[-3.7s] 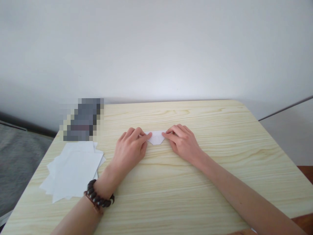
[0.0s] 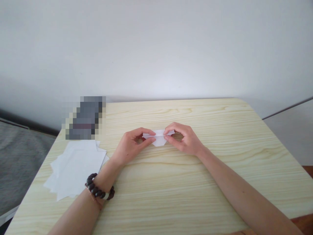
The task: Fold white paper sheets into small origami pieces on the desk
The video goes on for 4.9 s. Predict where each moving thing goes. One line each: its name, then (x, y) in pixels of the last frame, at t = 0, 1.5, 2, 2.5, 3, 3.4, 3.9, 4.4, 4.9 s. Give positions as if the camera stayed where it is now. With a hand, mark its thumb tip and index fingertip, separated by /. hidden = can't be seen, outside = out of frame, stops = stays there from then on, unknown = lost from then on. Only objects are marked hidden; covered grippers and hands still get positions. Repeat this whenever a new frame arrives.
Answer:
small folded white paper: (159, 137) (160, 137) (160, 137) (160, 139) (161, 136) (158, 132) (157, 130) stops
left hand: (156, 139)/(154, 136) (155, 139)/(154, 133) (154, 137)/(154, 135) (156, 139)/(155, 139) (154, 136)/(153, 135) (150, 133)/(153, 133) (151, 137)/(154, 135) (147, 135)/(153, 132) (149, 135)/(153, 133)
right hand: (167, 137)/(164, 137) (165, 134)/(166, 136) (169, 130)/(169, 140) (164, 139)/(163, 139) (167, 132)/(167, 138) (167, 133)/(164, 134) (167, 135)/(163, 135) (172, 132)/(163, 133) (167, 136)/(162, 132)

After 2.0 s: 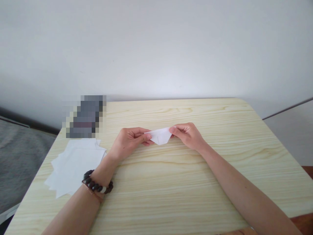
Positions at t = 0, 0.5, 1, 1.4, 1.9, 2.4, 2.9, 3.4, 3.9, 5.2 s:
small folded white paper: (160, 136) (160, 138) (161, 135) (158, 131) (157, 129) stops
left hand: (154, 136)/(154, 134) (156, 138)/(155, 138) (154, 135)/(153, 134) (150, 132)/(153, 132) (150, 136)/(154, 134) (147, 134)/(153, 131) (149, 134)/(153, 132) (149, 133)/(152, 132) (148, 131)/(150, 132) (146, 130)/(148, 128)
right hand: (169, 129)/(169, 139) (164, 138)/(163, 138) (167, 131)/(166, 137) (166, 133)/(164, 134) (167, 134)/(163, 134) (172, 132)/(163, 132) (167, 135)/(162, 131) (168, 132)/(162, 133) (167, 129)/(163, 130) (167, 128)/(162, 127)

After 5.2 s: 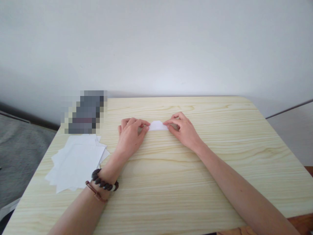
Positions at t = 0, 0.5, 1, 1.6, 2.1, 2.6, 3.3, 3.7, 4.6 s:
small folded white paper: (157, 126) (157, 126) (158, 125) (159, 127) (161, 129) (160, 131) (162, 131) (161, 131) (160, 134)
left hand: (147, 127)/(149, 126) (146, 127)/(149, 125) (155, 133)/(158, 129) (155, 130)/(158, 129) (158, 133)/(159, 128) (157, 130)/(152, 133) (154, 130)/(149, 135) (158, 136)/(154, 122) (156, 134)/(158, 134)
right hand: (169, 126)/(163, 124) (173, 129)/(161, 132) (169, 131)/(164, 131) (166, 131)/(163, 130) (167, 130)/(163, 129) (165, 130)/(163, 131) (169, 125)/(167, 128) (169, 126)/(167, 128) (164, 135)/(164, 136)

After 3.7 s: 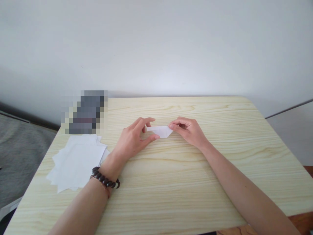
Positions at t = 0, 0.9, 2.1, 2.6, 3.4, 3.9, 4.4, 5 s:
small folded white paper: (162, 131) (160, 134) (159, 128) (158, 125) (162, 131) (157, 131) (153, 135) (155, 134)
left hand: (158, 136)/(155, 122) (157, 134)/(159, 134) (154, 132)/(149, 138) (154, 131)/(148, 142) (157, 132)/(158, 132) (158, 133)/(161, 129) (159, 133)/(161, 132) (159, 133)/(161, 134)
right hand: (169, 126)/(168, 128) (164, 135)/(164, 135) (169, 129)/(166, 131) (172, 127)/(166, 124) (169, 132)/(167, 131) (170, 130)/(169, 127) (168, 133)/(164, 132) (165, 133)/(164, 134)

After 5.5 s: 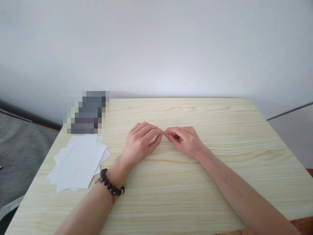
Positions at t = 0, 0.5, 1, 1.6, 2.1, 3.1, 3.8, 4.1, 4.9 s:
small folded white paper: (157, 136) (164, 133) (164, 132) (157, 136) (160, 133) (153, 143) stops
left hand: (161, 135)/(163, 135) (161, 136)/(165, 133) (161, 136)/(163, 135) (161, 136)/(163, 135) (164, 139)/(162, 129) (165, 139)/(164, 148) (165, 136)/(164, 144) stops
right hand: (167, 135)/(166, 135) (167, 135)/(167, 134) (166, 135)/(166, 132) (167, 137)/(165, 136) (171, 131)/(172, 132) (167, 140)/(167, 141) (170, 135)/(169, 138) (168, 135)/(169, 140) (168, 142)/(167, 145)

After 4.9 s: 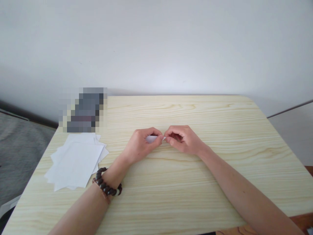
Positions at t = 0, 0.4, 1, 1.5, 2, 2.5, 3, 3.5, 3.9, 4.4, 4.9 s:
small folded white paper: (153, 138) (153, 139) (154, 135) (158, 131) (165, 131) (168, 131) (168, 131) (169, 130) (171, 125) (170, 125) (171, 128)
left hand: (164, 137)/(162, 141) (164, 137)/(163, 141) (164, 136)/(163, 134) (162, 135)/(158, 127) (161, 132)/(154, 130) (161, 133)/(157, 129) (158, 130)/(157, 131) (159, 130)/(155, 130) (155, 132)/(160, 130) (159, 130)/(159, 121) (160, 130)/(160, 132)
right hand: (167, 140)/(166, 143) (168, 139)/(167, 143) (170, 135)/(171, 139) (169, 131)/(168, 132) (168, 136)/(166, 134) (168, 134)/(167, 133) (168, 134)/(166, 134) (167, 133)/(170, 133) (169, 130)/(172, 124) (169, 130)/(171, 123) (168, 131)/(169, 127)

